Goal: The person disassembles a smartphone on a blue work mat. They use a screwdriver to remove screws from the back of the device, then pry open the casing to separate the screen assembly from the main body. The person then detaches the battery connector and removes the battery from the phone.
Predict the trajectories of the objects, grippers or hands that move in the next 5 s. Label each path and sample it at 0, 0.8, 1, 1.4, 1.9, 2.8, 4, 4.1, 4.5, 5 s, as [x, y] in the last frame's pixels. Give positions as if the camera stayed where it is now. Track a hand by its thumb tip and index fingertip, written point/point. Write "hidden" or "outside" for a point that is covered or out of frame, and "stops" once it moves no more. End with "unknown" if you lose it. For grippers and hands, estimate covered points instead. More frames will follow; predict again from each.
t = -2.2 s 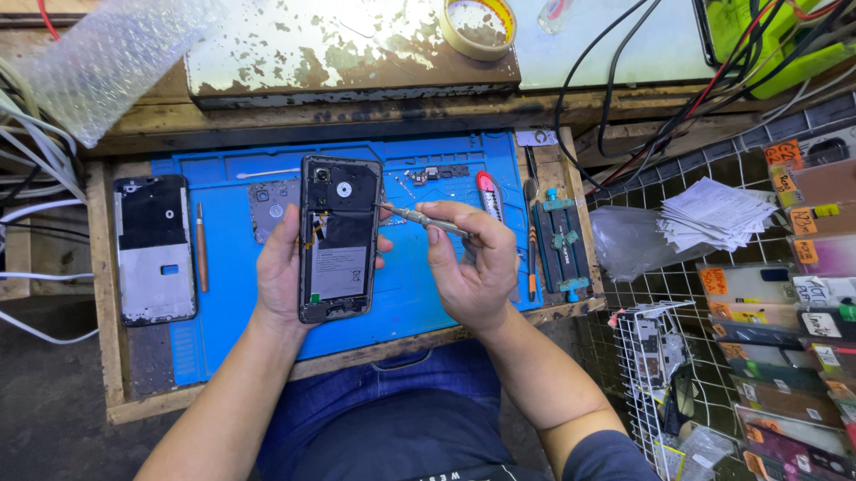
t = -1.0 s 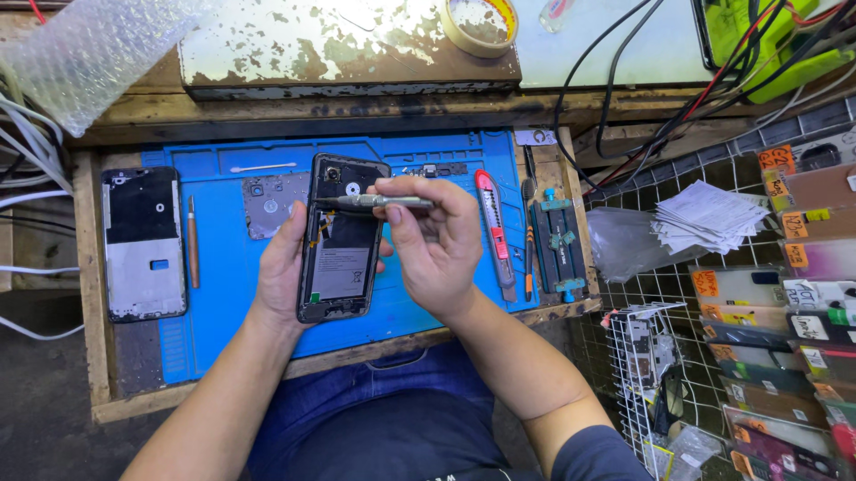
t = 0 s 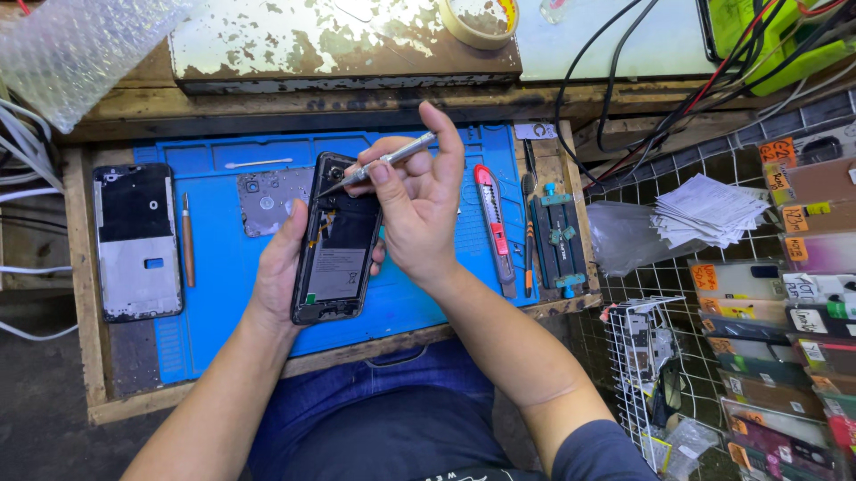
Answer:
silver precision screwdriver: [380, 163] [377, 169] [381, 165] [372, 169] [374, 169] [352, 189] [355, 210] [356, 210] [370, 225] [520, 209]
left hand: [291, 202]/[362, 199] [296, 200]/[361, 202] [294, 200]/[361, 203] [291, 199]/[358, 203] [293, 201]/[360, 204] [295, 203]/[357, 197] [319, 207]/[366, 203] [319, 206]/[366, 204] [311, 203]/[360, 205] [281, 195]/[364, 185]
right hand: [380, 166]/[426, 109] [372, 174]/[418, 116] [379, 167]/[424, 115] [370, 171]/[411, 118] [373, 167]/[415, 116] [344, 201]/[331, 150] [344, 207]/[333, 181] [345, 208]/[334, 181] [359, 241]/[341, 209] [497, 209]/[500, 195]

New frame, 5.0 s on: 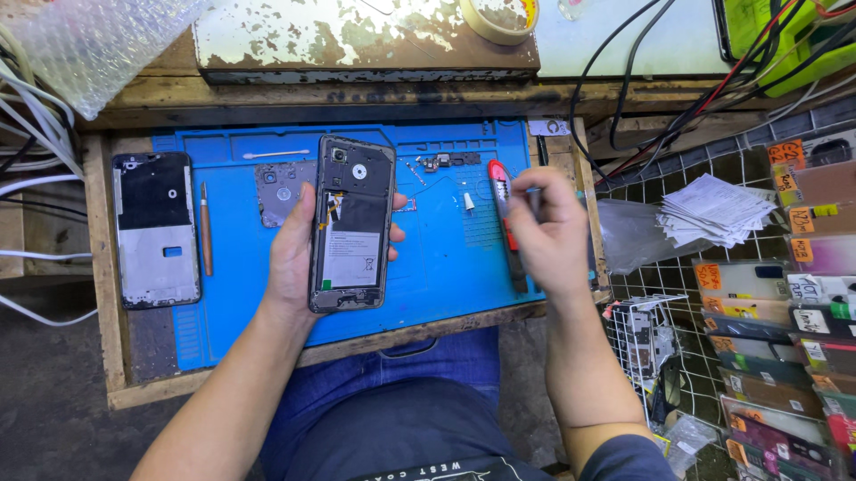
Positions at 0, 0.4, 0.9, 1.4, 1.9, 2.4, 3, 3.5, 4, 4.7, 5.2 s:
black smartphone with exposed battery: [352, 224] [352, 225] [343, 220] [341, 183] [316, 166] [311, 176] [321, 182] [310, 185] [315, 179] stops
silver precision screwdriver: [535, 203] [545, 183] [472, 144] [424, 234] [406, 229] [390, 228] [387, 223] [498, 173] [409, 211] [386, 227] [383, 225]
left hand: [300, 183]/[380, 175] [298, 183]/[381, 173] [287, 181]/[369, 166] [335, 165]/[315, 140] [317, 144]/[276, 127] [337, 153]/[269, 115] [355, 164]/[281, 118] [336, 157]/[283, 118] [341, 151]/[273, 112] [355, 157]/[274, 117] [350, 157]/[274, 120]
right hand: [511, 203]/[515, 188] [538, 182]/[534, 157] [446, 151]/[446, 121] [396, 258]/[371, 204] [388, 242]/[361, 203] [383, 243]/[361, 199] [375, 237]/[358, 198] [472, 204]/[465, 173] [385, 225]/[366, 194] [371, 237]/[362, 198] [367, 232]/[359, 198]

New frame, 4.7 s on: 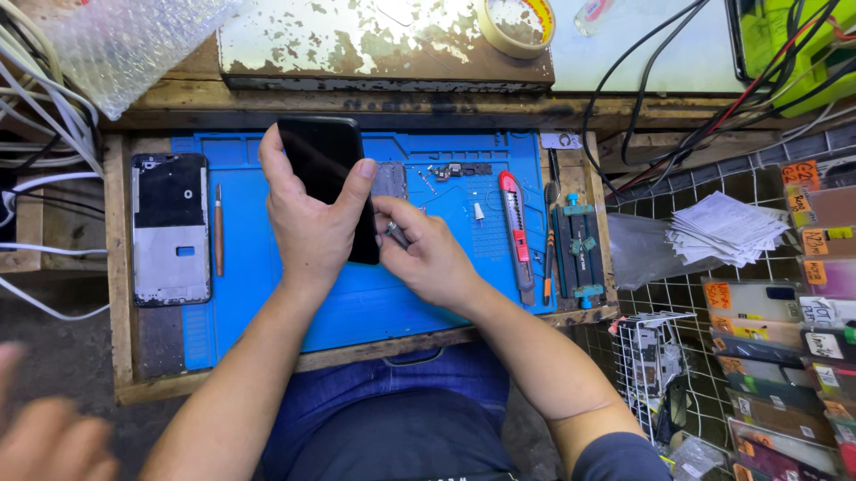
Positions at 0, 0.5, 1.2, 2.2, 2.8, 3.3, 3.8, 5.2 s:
silver precision screwdriver: [395, 232] [391, 231] [462, 215] [405, 265] [372, 271] [387, 209] [366, 199] [422, 171]
left hand: [368, 163]/[289, 121] [362, 163]/[288, 124] [261, 135]/[358, 132] [248, 142]/[350, 123] [254, 144]/[351, 127] [264, 147]/[359, 129] [271, 147]/[362, 134] [277, 150]/[372, 143]
right hand: [380, 242]/[371, 204] [376, 237]/[368, 203] [480, 187]/[461, 162] [405, 275]/[422, 251] [381, 284]/[399, 276] [397, 227]/[410, 218] [374, 215]/[388, 204] [424, 185]/[455, 171]

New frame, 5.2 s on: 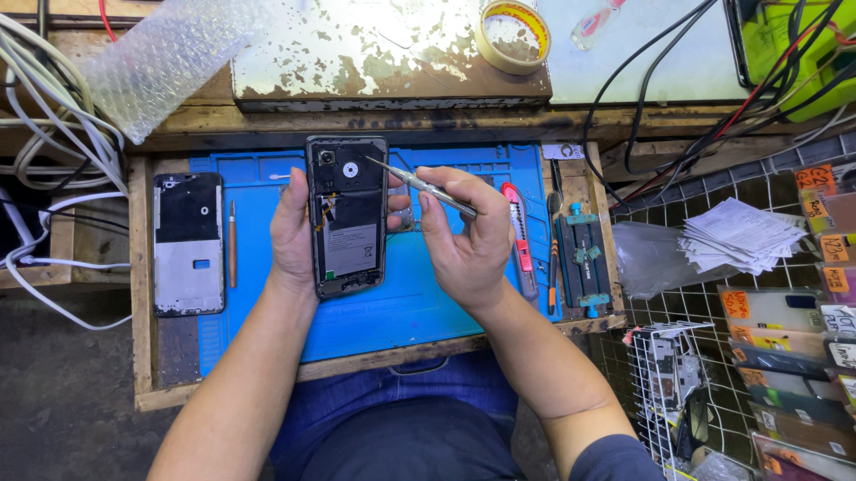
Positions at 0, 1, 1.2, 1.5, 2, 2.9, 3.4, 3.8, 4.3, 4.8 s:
black smartphone with exposed battery: [348, 216] [355, 219] [354, 218] [350, 217] [349, 218] [345, 216] [347, 214] [348, 214] [332, 210] [330, 210]
silver precision screwdriver: [423, 186] [379, 195] [381, 195] [430, 180] [451, 176] [437, 191] [454, 247] hidden hidden hidden
left hand: [287, 167]/[376, 159] [299, 174]/[359, 172] [299, 174]/[363, 170] [289, 171]/[380, 160] [286, 170]/[379, 153] [285, 167]/[376, 153] [289, 168]/[373, 153] [310, 178]/[344, 143] [350, 179]/[300, 154] [365, 187]/[294, 146]
right hand: [425, 198]/[453, 184] [378, 204]/[408, 187] [382, 203]/[413, 185] [429, 191]/[466, 166] [446, 183]/[489, 160] [436, 196]/[478, 171] [443, 244]/[434, 211] [438, 283]/[427, 253] [388, 284]/[373, 232] [381, 263]/[368, 206]

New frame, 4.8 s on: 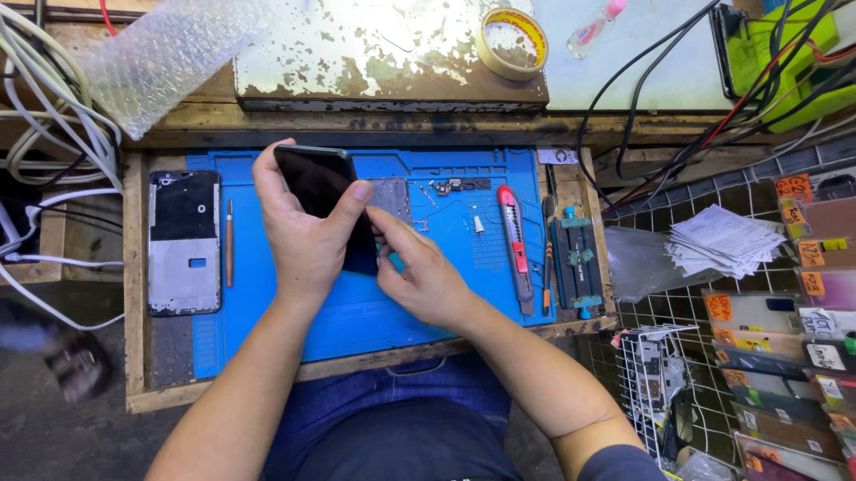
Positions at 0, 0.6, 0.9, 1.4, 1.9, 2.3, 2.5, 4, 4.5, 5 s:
black smartphone with exposed battery: [332, 210] [322, 205] [319, 208] [344, 201] [348, 205] [367, 211] [371, 210] [388, 213] [391, 214] [386, 220]
left hand: [368, 187]/[297, 145] [350, 173]/[286, 147] [344, 171]/[283, 145] [385, 207]/[286, 130] [384, 216]/[300, 126] [404, 231]/[318, 128] [405, 231]/[318, 131] [413, 242]/[345, 144] [413, 254]/[354, 146] [406, 253]/[361, 142]
right hand: [380, 263]/[368, 207] [374, 251]/[360, 199] [369, 244]/[352, 199] [382, 221]/[374, 194] [387, 230]/[380, 198] [403, 200]/[392, 149] [407, 201]/[391, 158] [436, 199]/[404, 175] [443, 206]/[398, 179] [432, 193]/[399, 159]

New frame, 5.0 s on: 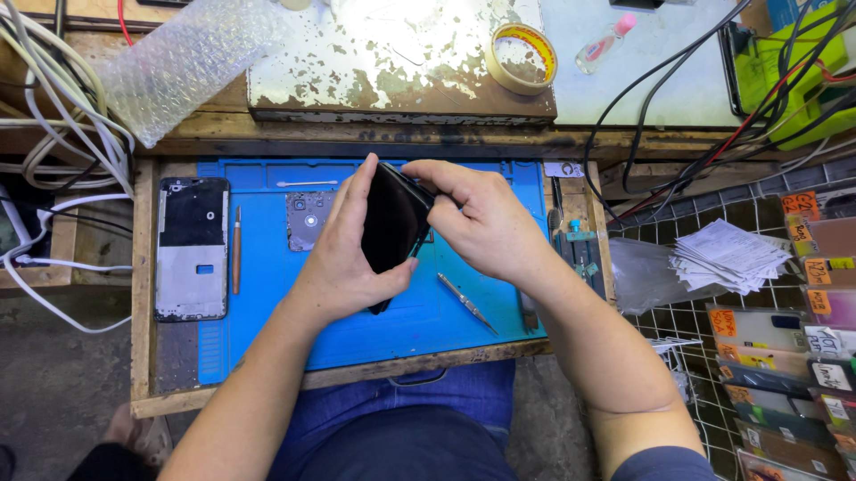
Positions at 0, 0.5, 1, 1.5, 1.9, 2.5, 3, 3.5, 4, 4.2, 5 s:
black smartphone with exposed battery: [393, 230] [383, 235] [382, 234] [410, 241] [369, 250] [346, 230] [334, 239] [336, 243] [338, 264] [337, 262] [332, 257]
left hand: [411, 263]/[370, 153] [402, 254]/[364, 149] [403, 257]/[367, 150] [415, 277]/[413, 184] [384, 283]/[398, 202] [357, 266]/[262, 182] [337, 248]/[263, 194] [344, 247]/[267, 198] [324, 252]/[263, 212] stops
right hand: [440, 204]/[407, 170] [404, 196]/[385, 158] [409, 197]/[391, 158] [447, 210]/[424, 181] [443, 242]/[424, 213] [433, 270]/[427, 249] [412, 286]/[403, 269] [407, 292]/[394, 270] [407, 301]/[383, 274] [405, 303]/[382, 274] [408, 294]/[393, 259]

